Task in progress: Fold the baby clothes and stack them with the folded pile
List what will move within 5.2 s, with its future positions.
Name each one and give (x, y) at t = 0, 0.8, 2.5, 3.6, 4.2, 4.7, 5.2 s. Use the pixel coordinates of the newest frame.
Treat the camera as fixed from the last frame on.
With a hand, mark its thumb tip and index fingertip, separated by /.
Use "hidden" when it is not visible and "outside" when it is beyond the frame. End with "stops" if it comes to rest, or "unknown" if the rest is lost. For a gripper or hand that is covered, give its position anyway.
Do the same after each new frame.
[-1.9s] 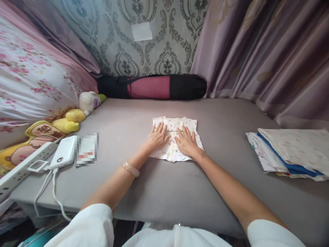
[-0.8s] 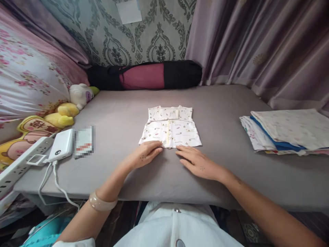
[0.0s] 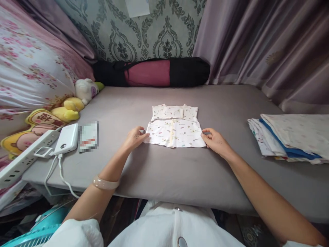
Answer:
white patterned baby shirt: (175, 126) (174, 123) (176, 114) stops
left hand: (150, 134)/(146, 130) (152, 127)/(153, 129) (160, 115)/(160, 109) (175, 112)/(171, 108) (174, 114)/(175, 109) (166, 111)/(162, 106) (163, 109)/(159, 104)

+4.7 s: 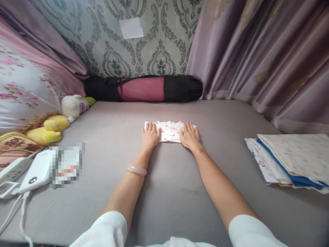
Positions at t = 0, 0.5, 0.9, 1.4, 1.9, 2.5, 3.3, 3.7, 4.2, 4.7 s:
left hand: (160, 129)/(156, 124) (157, 128)/(153, 122) (169, 132)/(169, 126) (168, 130)/(167, 124) (167, 131)/(165, 124) (162, 128)/(157, 123) (155, 128)/(149, 123) (144, 121)/(143, 119) (139, 122)/(142, 122) (139, 123)/(142, 123)
right hand: (182, 130)/(185, 124) (183, 128)/(187, 121) (172, 132)/(171, 124) (173, 131)/(174, 124) (175, 131)/(177, 124) (179, 130)/(183, 124) (187, 129)/(193, 124) (183, 131)/(187, 125) (174, 130)/(178, 124) (165, 130)/(169, 123)

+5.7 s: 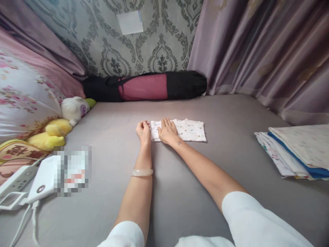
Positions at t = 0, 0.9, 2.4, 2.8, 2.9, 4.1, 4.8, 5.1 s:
white patterned baby shirt: (177, 130) (177, 130) (177, 130) (177, 130) (178, 130) (179, 126) (186, 133) (184, 139)
left hand: (144, 122)/(147, 122) (143, 122)/(145, 121) (172, 130)/(170, 123) (172, 130)/(168, 123) (168, 127)/(168, 125) (161, 117)/(161, 116) (161, 135)/(166, 132) (160, 145)/(169, 141)
right hand: (160, 127)/(163, 120) (150, 130)/(153, 122) (182, 128)/(185, 120) (185, 128)/(187, 122) (189, 125)/(188, 123) (199, 119)/(199, 117) (212, 134)/(206, 133) (212, 143)/(200, 139)

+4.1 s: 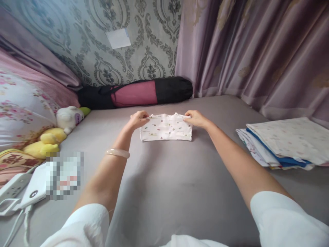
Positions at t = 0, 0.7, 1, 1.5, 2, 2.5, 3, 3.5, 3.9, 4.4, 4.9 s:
white patterned baby shirt: (166, 128) (171, 134) (170, 139) stops
left hand: (148, 120)/(149, 119) (148, 137)/(153, 134) (147, 146)/(157, 142) (152, 153)/(165, 148) (164, 141)/(167, 141) (168, 138)/(169, 127) (169, 138)/(167, 130) (168, 137)/(165, 130) (166, 137)/(162, 130) (163, 136)/(157, 130) (158, 136)/(153, 131)
right hand: (184, 119)/(184, 118) (195, 133)/(190, 132) (195, 141)/(185, 138) (190, 151)/(176, 146) (182, 143)/(175, 143) (168, 136)/(167, 128) (169, 137)/(168, 130) (173, 137)/(171, 130) (174, 136)/(175, 129) (177, 135)/(179, 128) (179, 134)/(182, 127)

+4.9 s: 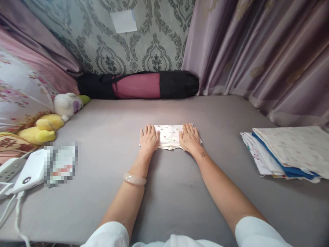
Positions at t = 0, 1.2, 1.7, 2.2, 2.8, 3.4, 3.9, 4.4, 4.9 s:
left hand: (158, 132)/(153, 126) (151, 128)/(149, 124) (148, 128)/(147, 124) (144, 127)/(144, 123) (142, 127)/(143, 123) (140, 127)/(141, 124) (138, 128)/(139, 124) (136, 128)/(136, 124) (133, 127)/(133, 123)
right hand: (181, 132)/(184, 125) (183, 131)/(186, 125) (175, 134)/(177, 126) (167, 132)/(171, 124) (162, 132)/(165, 125) (156, 133)/(160, 126) (152, 133)/(156, 125) (149, 133)/(153, 125) (145, 133)/(149, 125)

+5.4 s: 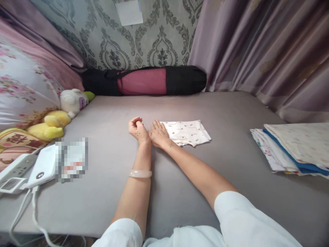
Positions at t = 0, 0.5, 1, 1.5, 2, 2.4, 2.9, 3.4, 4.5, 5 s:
white patterned baby shirt: (181, 132) (181, 132) (181, 132) (181, 132) (181, 132) (181, 132) (181, 132) (180, 134) (184, 137) (239, 137)
left hand: (139, 123)/(139, 119) (155, 124)/(158, 121) (163, 126)/(167, 122) (170, 129)/(173, 125) (175, 131)/(176, 125) (179, 134)/(178, 126) (178, 133)/(175, 126) (154, 126)/(152, 127) (162, 127)/(157, 128) (201, 119)/(194, 119)
right hand: (149, 130)/(152, 123) (160, 131)/(161, 123) (170, 129)/(171, 122) (177, 128)/(178, 121) (181, 128)/(182, 122) (186, 129)/(187, 123) (192, 130)/(195, 123) (206, 126)/(205, 130) (202, 131)/(201, 132) (254, 126)/(253, 126)

